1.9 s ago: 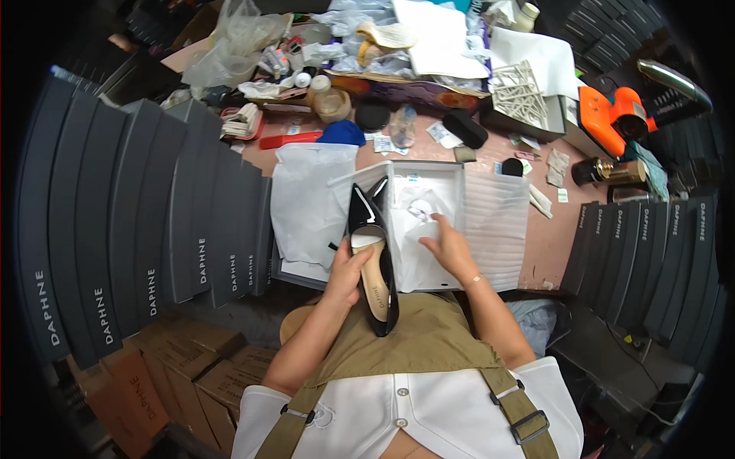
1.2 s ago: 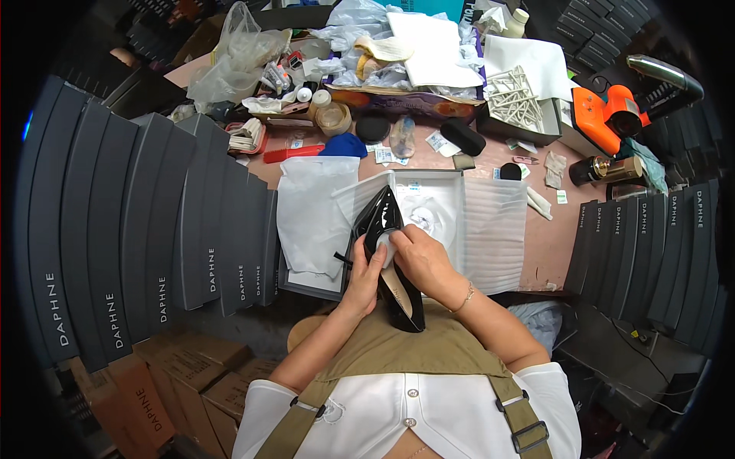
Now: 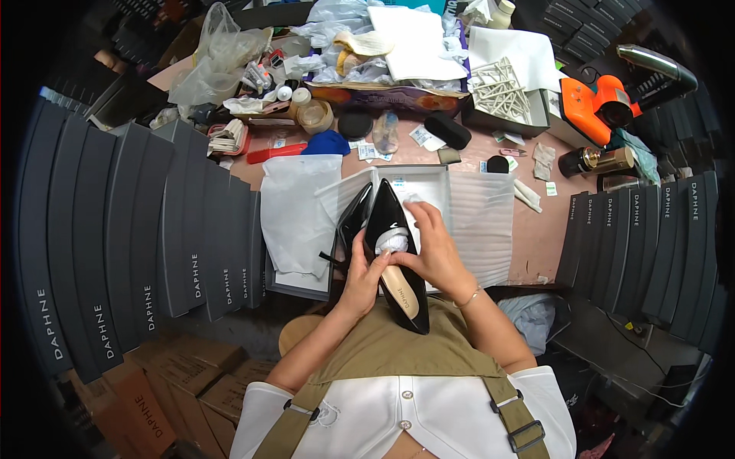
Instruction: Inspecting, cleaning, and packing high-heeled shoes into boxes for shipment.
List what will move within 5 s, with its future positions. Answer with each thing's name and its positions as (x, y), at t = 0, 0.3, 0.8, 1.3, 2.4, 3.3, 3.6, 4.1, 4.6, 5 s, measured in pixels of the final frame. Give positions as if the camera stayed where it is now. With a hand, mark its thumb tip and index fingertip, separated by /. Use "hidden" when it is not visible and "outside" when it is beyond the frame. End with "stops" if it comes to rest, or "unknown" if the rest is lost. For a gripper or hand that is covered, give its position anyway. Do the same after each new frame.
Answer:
black patent high-heeled shoe: (395, 257) (421, 258) (436, 269) (446, 270) (414, 275) (359, 254) (341, 235) (420, 228) (356, 287) (340, 286)
black polishing sponge: (497, 165) (497, 165) (497, 165) (495, 168) (443, 201) (439, 278) (391, 313) (391, 280) (390, 243) (368, 281)
crumpled tissue paper wad: (394, 243) (419, 243) hidden hidden hidden hidden hidden hidden hidden hidden
white shoe toe insert: (392, 234) (417, 234) (427, 248) (438, 252) (408, 254) hidden hidden hidden hidden hidden
left hand: (385, 251)/(370, 226) (405, 252)/(389, 223) (419, 256)/(390, 216) (436, 260)/(413, 212) (417, 265)/(386, 219) (365, 235)/(396, 229) (338, 211)/(354, 201) (361, 253)/(355, 226) (354, 264)/(375, 258) (335, 268)/(353, 259)
right hand: (395, 258)/(404, 213) (417, 252)/(426, 208) (422, 252)/(418, 220) (496, 183)/(507, 169) (444, 190)/(443, 184) (449, 276)/(440, 255) (416, 308)/(399, 295) (418, 243)/(414, 229) (402, 262)/(396, 229) (386, 304)/(374, 287)

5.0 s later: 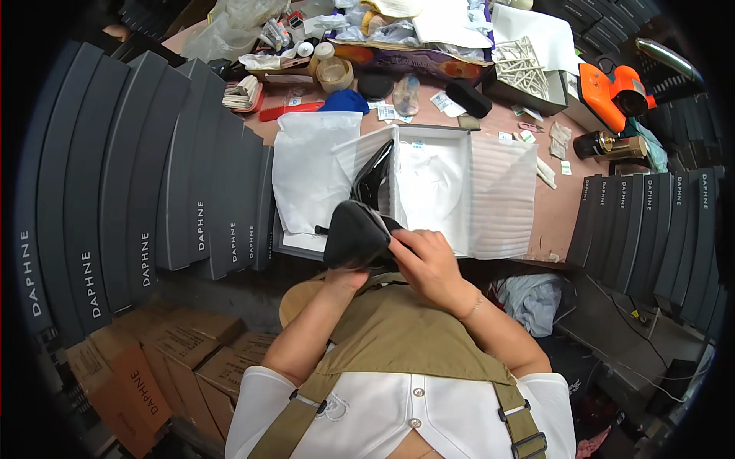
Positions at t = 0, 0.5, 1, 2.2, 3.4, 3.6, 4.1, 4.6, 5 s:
black patent high-heeled shoe: (358, 239) (429, 309) (415, 219) (434, 175) stops
black patent high-heeled shoe: (371, 179) (371, 179) (371, 179) (359, 180) (376, 218) (378, 216) (423, 256) (413, 239) (414, 247)
black polishing sponge: (390, 233) (469, 192) (525, 162) (540, 155) stops
crumpled tissue paper wad: hidden hidden hidden hidden (368, 191) (374, 189) (399, 205) (421, 220) (449, 201)
white shoe toe insert: hidden hidden hidden (364, 181) (364, 184) (369, 182) (382, 200) (393, 216) (418, 197)
left hand: (350, 224)/(368, 217) (382, 249)/(396, 243) (413, 237)/(441, 237) (358, 197)/(338, 171) (339, 186)/(396, 191) (339, 178)/(401, 187) (386, 218)/(416, 217) (378, 211)/(407, 211) (374, 212)/(407, 214)
right hand: (403, 264)/(393, 243) (416, 289)/(405, 282) (526, 178)/(538, 154) (435, 226)/(445, 197) (427, 252)/(421, 224) (419, 271)/(414, 246) (410, 223)/(413, 218) (427, 232)/(435, 225) (408, 224)/(409, 219)

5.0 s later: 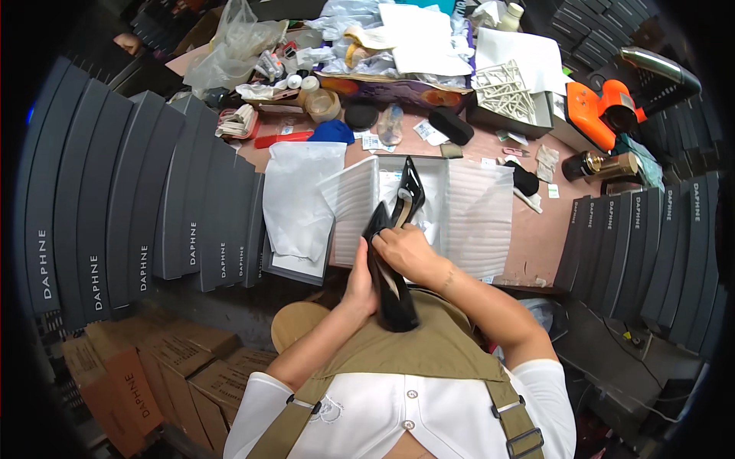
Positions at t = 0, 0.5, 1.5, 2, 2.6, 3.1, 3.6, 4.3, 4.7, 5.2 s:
black patent high-heeled shoe: (389, 273) (378, 260) (373, 279) (391, 284) (388, 274) (394, 274) (385, 266) (385, 254) (393, 261) (383, 261)
white shoe toe insert: (397, 225) (427, 202) (428, 221) (428, 221) (428, 221) (428, 221) (426, 216) (387, 247) (389, 249) (376, 243)
left hand: (354, 239)/(386, 242) (347, 237)/(379, 239) (351, 213)/(361, 208) (363, 213)/(368, 213) (360, 201)/(377, 197) (355, 200)/(373, 201) (349, 206)/(377, 202) (351, 226)/(389, 226) (364, 231)/(397, 237) (354, 234)/(387, 235)
right hand: (385, 251)/(386, 247) (419, 238)/(421, 224) (371, 281)/(361, 272) (373, 243)/(380, 244) (366, 242)/(377, 239) (361, 261)/(366, 251) (413, 241)/(420, 221) (402, 266)/(397, 246) (396, 268)/(393, 256) (382, 262)/(383, 258)

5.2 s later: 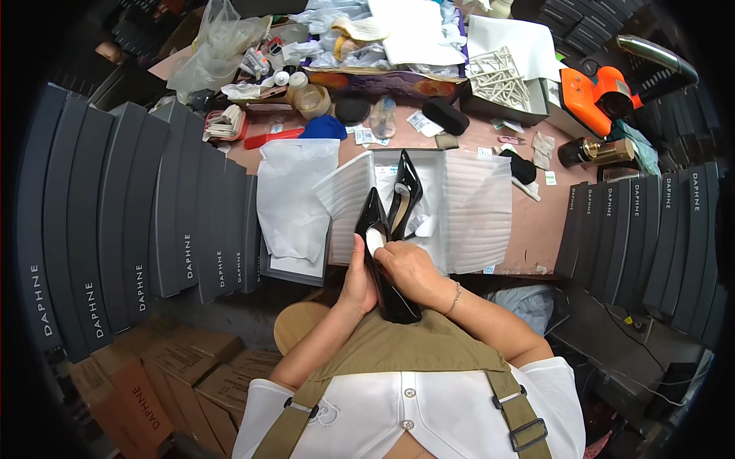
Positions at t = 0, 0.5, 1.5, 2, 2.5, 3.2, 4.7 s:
black patent high-heeled shoe: (384, 259) (377, 257) (392, 267) (373, 252) (383, 252) (388, 253) (333, 307)
crumpled tissue paper wad: (418, 225) (418, 225) (418, 225) (417, 219) (376, 226) (379, 227) hidden
white shoe toe insert: (374, 240) (374, 234) (369, 230) (367, 227) (373, 222) (374, 222) hidden
left hand: (352, 233)/(386, 231) (349, 230)/(386, 229) (368, 240)/(392, 234) (338, 230)/(384, 236) (352, 228)/(391, 229) (354, 229)/(395, 228) (382, 224)/(406, 238)
right hand: (382, 259)/(384, 255) (431, 229)/(430, 214) (375, 229)/(358, 198) (416, 231)/(420, 225) (381, 257)/(371, 239) (382, 242)/(386, 229) (391, 273)/(375, 260)

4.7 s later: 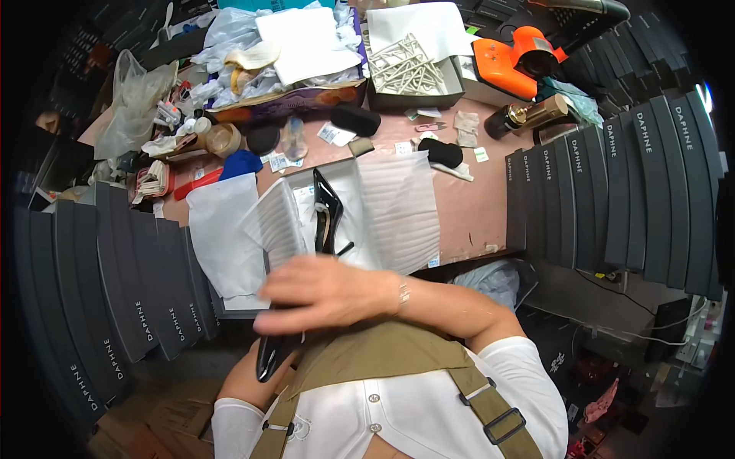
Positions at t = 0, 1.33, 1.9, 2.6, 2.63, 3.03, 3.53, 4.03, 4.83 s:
black patent high-heeled shoe: (279, 339) (325, 400) (326, 364) (331, 213) (337, 213) (296, 243) (271, 229) (292, 227) (316, 245)
black polishing sponge: (441, 153) (322, 376) (356, 355) (379, 260) (382, 262) (351, 276) (297, 283) (373, 252) (323, 292)
left hand: (308, 249)/(335, 258) (306, 369)/(302, 355) (296, 326)/(312, 315) (307, 278)/(332, 256) (301, 280)/(331, 256) (276, 234)/(312, 210) (262, 216)/(289, 217) (266, 224)/(305, 219) (314, 253)/(318, 240)
right hand: (308, 305)/(283, 300) (351, 384)/(337, 383) (366, 339)/(350, 346) (349, 265)/(340, 250) (355, 248)/(344, 243) (346, 252)/(336, 255) (318, 296)/(299, 280) (380, 251)/(372, 233) (332, 302)/(333, 289)

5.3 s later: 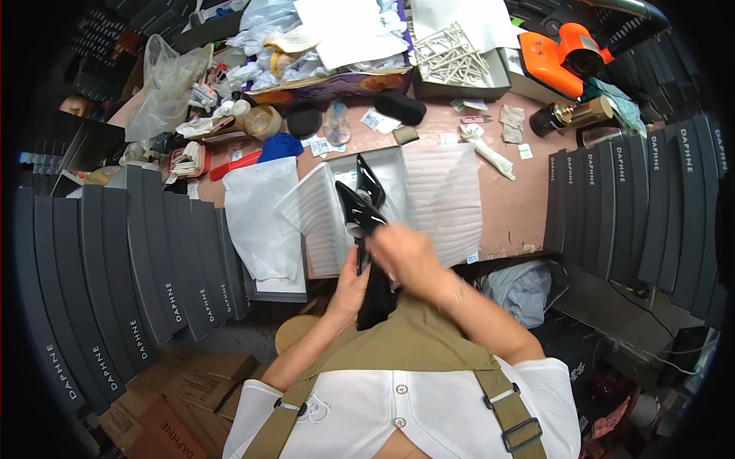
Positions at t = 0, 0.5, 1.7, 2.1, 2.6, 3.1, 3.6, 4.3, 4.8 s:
black patent high-heeled shoe: (370, 184) (370, 184) (370, 184) (370, 184) (370, 184) (367, 209) (367, 214) (375, 244) (378, 243)
black patent high-heeled shoe: (367, 250) (373, 232) (307, 307) (307, 280) (308, 296) (416, 192) (452, 204) (417, 230) (464, 222)
black polishing sponge: (378, 244) (408, 234) (350, 275) (399, 236) (329, 277) (486, 149) stops
left hand: (376, 261)/(372, 246) (374, 259)/(354, 222) (354, 246)/(384, 250) (293, 242)/(322, 239) (292, 249)/(321, 251) (394, 245)/(393, 235) (369, 238)/(376, 224) (369, 252)/(389, 234) (370, 246)/(378, 235)
right hand: (374, 237)/(385, 233) (402, 224)/(406, 209) (371, 290)/(361, 278) (400, 232)/(394, 213) (352, 289)/(342, 285) (411, 249)/(414, 211) (485, 205)/(438, 199) (446, 224)/(404, 224) (481, 233)/(461, 229)

